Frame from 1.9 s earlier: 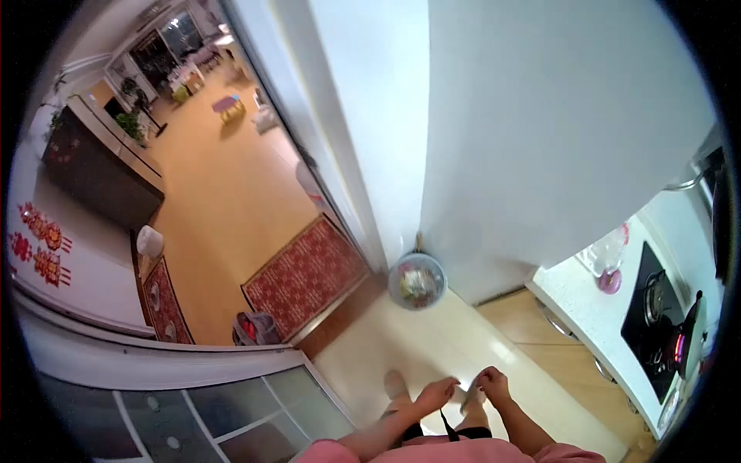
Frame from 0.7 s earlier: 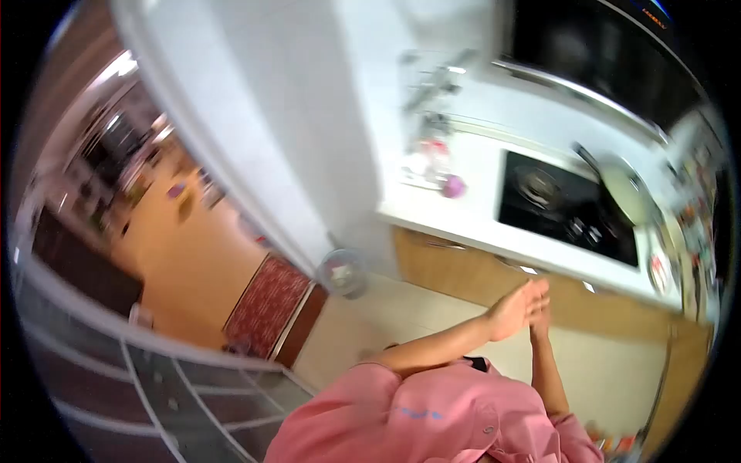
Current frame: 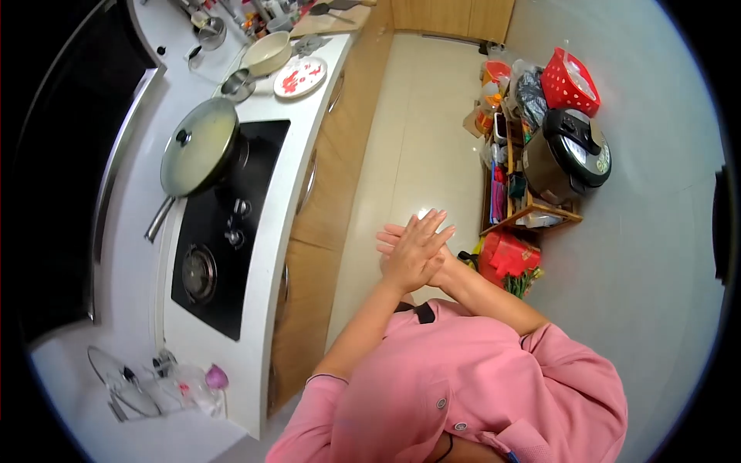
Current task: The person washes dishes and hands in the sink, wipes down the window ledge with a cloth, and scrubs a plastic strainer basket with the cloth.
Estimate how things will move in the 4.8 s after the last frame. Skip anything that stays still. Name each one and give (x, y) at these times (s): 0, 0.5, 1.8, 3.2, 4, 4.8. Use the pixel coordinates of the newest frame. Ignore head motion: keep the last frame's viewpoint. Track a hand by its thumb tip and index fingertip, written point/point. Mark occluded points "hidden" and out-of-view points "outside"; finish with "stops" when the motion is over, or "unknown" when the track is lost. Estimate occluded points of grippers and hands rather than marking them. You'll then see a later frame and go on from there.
left hand: (442, 253)/(447, 226) (364, 151)/(359, 125) outside outside outside outside
right hand: (413, 219)/(388, 221) (366, 138)/(341, 143) (427, 21)/(420, 25) outside outside outside

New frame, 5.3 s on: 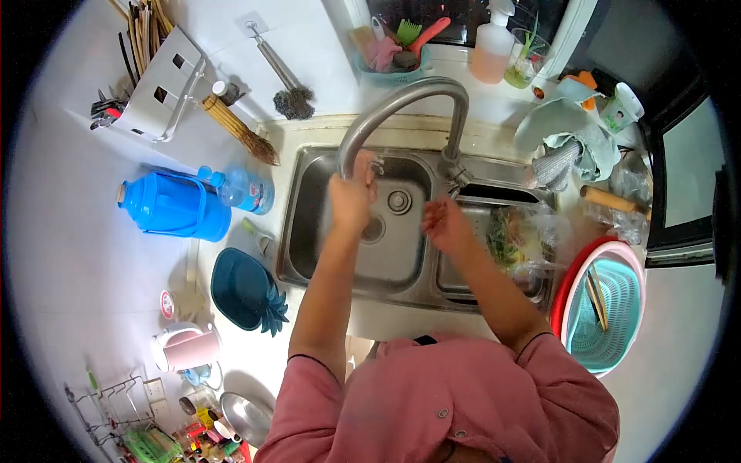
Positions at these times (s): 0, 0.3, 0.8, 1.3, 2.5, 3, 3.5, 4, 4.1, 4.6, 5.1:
dark teal pineapple-shaped bowl: (244, 291) (244, 291) (244, 291) (244, 291) (244, 291) (244, 291) (247, 288) (266, 276) (274, 272) (282, 283) (284, 283)
round metal sink stopper: (398, 201) (398, 201) (398, 201) (398, 201) (398, 201) (398, 201) (398, 201) (398, 201) (398, 201) (399, 200) (368, 226)
left hand: (364, 155)/(373, 161) (355, 165)/(361, 174) (357, 181)/(361, 176) (374, 164)/(376, 166) (346, 276)/(335, 262) (276, 341)/(274, 332) (245, 322)/(241, 312) (261, 313)/(257, 301) (267, 308)/(264, 297) (273, 319)/(268, 308) (274, 321)/(268, 310)
right hand: (440, 194)/(434, 204) (355, 157)/(340, 161) (353, 215)/(350, 201) (392, 208)/(384, 193) (368, 257)/(367, 251) (317, 271)/(324, 261) (270, 280)/(274, 271) (294, 276)/(294, 267) (301, 269)/(302, 261) (382, 219)/(385, 199) (359, 251)/(359, 235)

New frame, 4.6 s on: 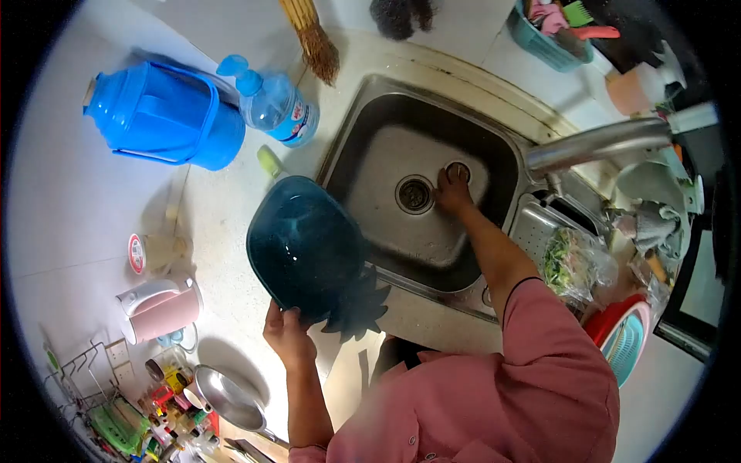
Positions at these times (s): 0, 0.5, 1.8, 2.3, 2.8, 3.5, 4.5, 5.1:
dark teal pineapple-shaped bowl: (308, 252) (311, 254) (414, 194) (421, 195) stops
round metal sink stopper: (457, 174) (415, 192) hidden hidden hidden hidden hidden hidden
light blue plastic strainer basket: (548, 42) (548, 42) (548, 42) (548, 42) (548, 42) (577, 39) (295, 370) (238, 351)
red-handled peeler: (592, 32) (592, 32) (592, 32) (592, 32) (592, 32) (616, 29) (295, 302) (245, 298)
small green brush: (577, 14) (577, 14) (577, 14) (577, 14) (577, 14) (600, 10) (273, 320) (253, 321)
small pink cloth: (549, 17) (549, 17) (549, 17) (549, 17) (549, 17) (578, 10) (283, 345) (240, 337)
wooden comb: outside outside outside outside outside outside (256, 349) (268, 355)
small round metal strainer: (572, 42) (572, 42) (572, 42) (572, 42) (572, 42) (601, 41) (302, 348) (261, 361)
left hand: (293, 307)/(284, 287) (295, 312)/(285, 291) (403, 253)/(399, 234) (456, 231)/(463, 200) (535, 51)/(533, 29) (553, 10)/(537, 3) (291, 397)/(276, 395) (232, 377)/(245, 375)
right hand: (435, 190)/(443, 168) (400, 221)/(402, 200) (442, 191)/(448, 173) (513, 249)/(511, 230) (648, 203)/(643, 185) (619, 48)/(610, 51) (310, 355)/(308, 342) (226, 369)/(222, 328)

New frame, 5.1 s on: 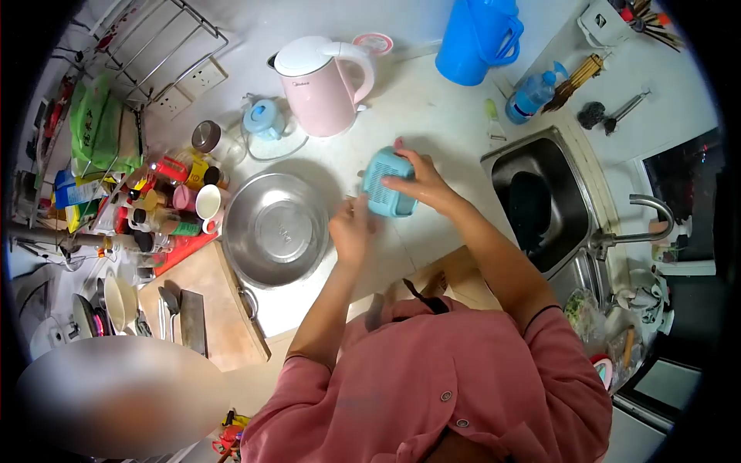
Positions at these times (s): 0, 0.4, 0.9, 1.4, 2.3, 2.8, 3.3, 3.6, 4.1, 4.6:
light blue plastic strainer basket: (389, 183) (422, 214) (454, 212) (442, 201) stops
red-handled peeler: (421, 159) (383, 145) stops
small green brush: (424, 175) (396, 171) stops
small pink cloth: (376, 181) (338, 166) stops
wooden comb: (398, 213) (384, 225) stops
small round metal strainer: (389, 213) (341, 211) stops
left hand: (364, 197)/(369, 209) (397, 224)/(396, 237) (434, 245)/(429, 235) (421, 237)/(425, 224) (540, 259)/(554, 248) (584, 272)/(594, 265) (598, 272)/(606, 269) (598, 275)/(606, 271) (593, 273)/(601, 269) (591, 272)/(596, 267)
right hand: (386, 181)/(399, 154) (423, 215)/(434, 185) (465, 237)/(479, 193) (482, 237)/(488, 209) (567, 259)/(571, 249) (659, 312)/(664, 307) (654, 312)/(660, 309) (660, 315)/(665, 313) (669, 319)/(671, 318) (656, 302)/(655, 301)

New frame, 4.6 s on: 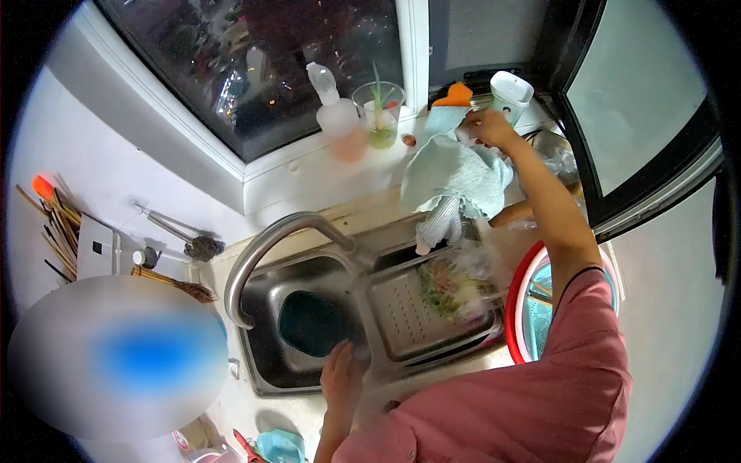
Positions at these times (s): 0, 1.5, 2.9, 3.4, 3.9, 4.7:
small white round cap: (467, 132) (221, 175) (279, 459) (350, 179) (347, 168) hidden
left hand: (354, 360)/(351, 346) (331, 392)/(325, 382) outside (328, 423)/(324, 416) (329, 394)/(325, 386) outside
right hand: (467, 129)/(465, 126) (229, 181)/(213, 171) (286, 462)/(269, 454) (341, 186)/(353, 168) (341, 173)/(357, 156) (300, 444)/(290, 441)

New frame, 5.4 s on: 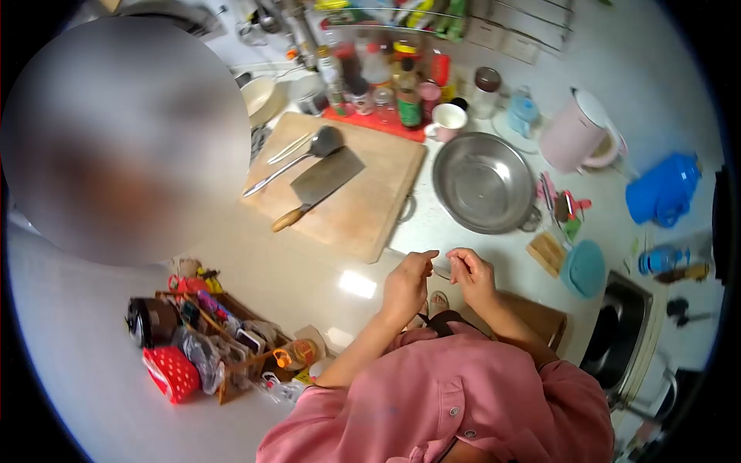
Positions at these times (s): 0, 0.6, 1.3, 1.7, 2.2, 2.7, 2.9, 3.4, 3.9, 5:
gray dishcloth: hidden (253, 143) (253, 143) (250, 145) (232, 152) (223, 201) (241, 222) (402, 376) (502, 397) (658, 371)
left hand: (423, 269)/(434, 253) (360, 261)/(350, 247) (202, 232)/(196, 220) (181, 223)/(179, 215) (190, 173)/(184, 160) (214, 176)/(227, 176) (222, 188)/(236, 186) (375, 363)/(412, 349) (502, 375)/(523, 381) (677, 365)/(684, 358)
right hand: (452, 260)/(449, 256) (378, 250)/(375, 247) (219, 199)/(219, 194) (241, 153)/(238, 142) (223, 139)/(230, 143) (211, 208)/(212, 183) (241, 234)/(244, 211) (418, 392)/(430, 379) (502, 420)/(520, 409) (664, 403)/(666, 396)

